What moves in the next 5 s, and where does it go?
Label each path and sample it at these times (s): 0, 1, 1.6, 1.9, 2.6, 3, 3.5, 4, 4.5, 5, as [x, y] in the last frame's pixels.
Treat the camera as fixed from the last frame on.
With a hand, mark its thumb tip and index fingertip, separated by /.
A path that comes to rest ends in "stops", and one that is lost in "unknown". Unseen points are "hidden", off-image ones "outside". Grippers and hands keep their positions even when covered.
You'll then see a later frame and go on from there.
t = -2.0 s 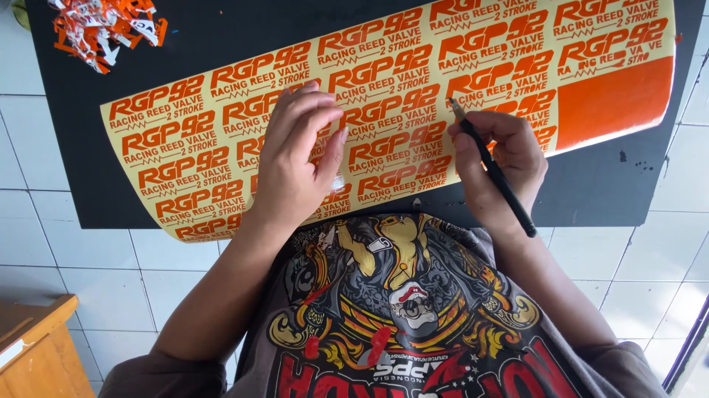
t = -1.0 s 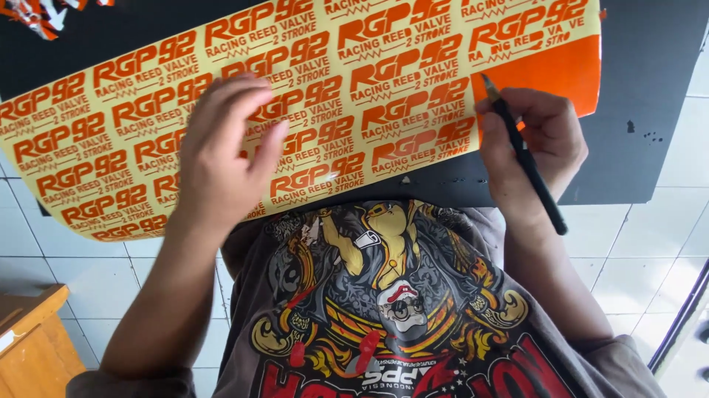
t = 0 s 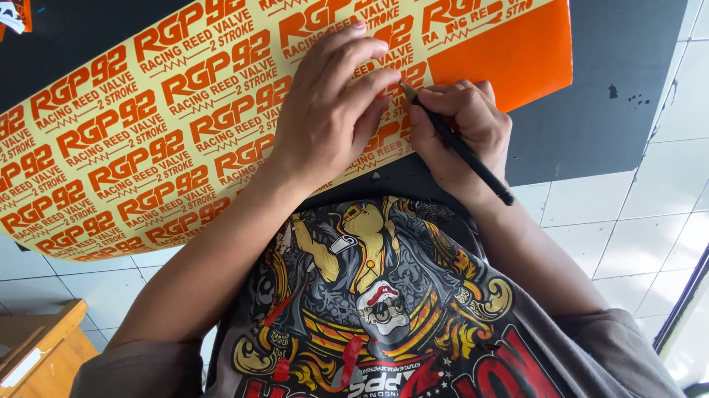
yellow and orange vinyl sticker sheet: [241, 113] [241, 115] [240, 115] [240, 115] [242, 113] [242, 114] [245, 115] [250, 113] [255, 107] [258, 105]
black pen-style craft knife: [459, 146] [469, 143] [456, 163] [472, 159] [464, 176] [478, 170] [470, 173] [492, 177] [488, 176] [480, 166]
left hand: [385, 88]/[393, 73] [370, 89]/[367, 93] [368, 111]/[383, 105] [380, 101]/[376, 101] [388, 139]/[389, 123] [388, 132]/[380, 133] [388, 134]/[388, 129] [406, 129]/[408, 108] [410, 127]/[421, 114] [407, 115]/[417, 98]
right hand: [412, 110]/[424, 107] [409, 120]/[422, 112] [405, 127]/[416, 131] [419, 130]/[428, 125] [411, 146]/[423, 144] [417, 148]/[429, 147] [411, 145]/[421, 145] [440, 141]/[450, 139] [434, 139]/[444, 137] [438, 127]/[448, 128]

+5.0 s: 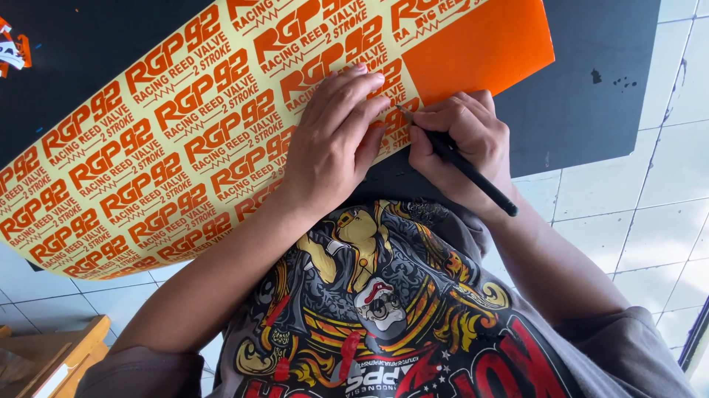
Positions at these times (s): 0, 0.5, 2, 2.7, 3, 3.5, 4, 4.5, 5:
black pen-style craft knife: [459, 161] [473, 165] [462, 159] [434, 153] [420, 152] [410, 129] [429, 135] [424, 129] [440, 129]
left hand: [381, 118]/[388, 100] [381, 117]/[375, 119] [381, 112]/[378, 115] [324, 92]/[326, 75] [283, 94]/[279, 71] [346, 87]/[346, 63] [348, 84]/[343, 85] [347, 82]/[367, 57] [363, 89]/[364, 73]
right hand: [413, 125]/[422, 126] [417, 127]/[428, 125] [406, 131]/[417, 132] [391, 119]/[396, 109] [389, 122]/[392, 105] [374, 104]/[382, 98] [393, 101]/[405, 105] [389, 93]/[400, 96] [407, 102]/[413, 96]

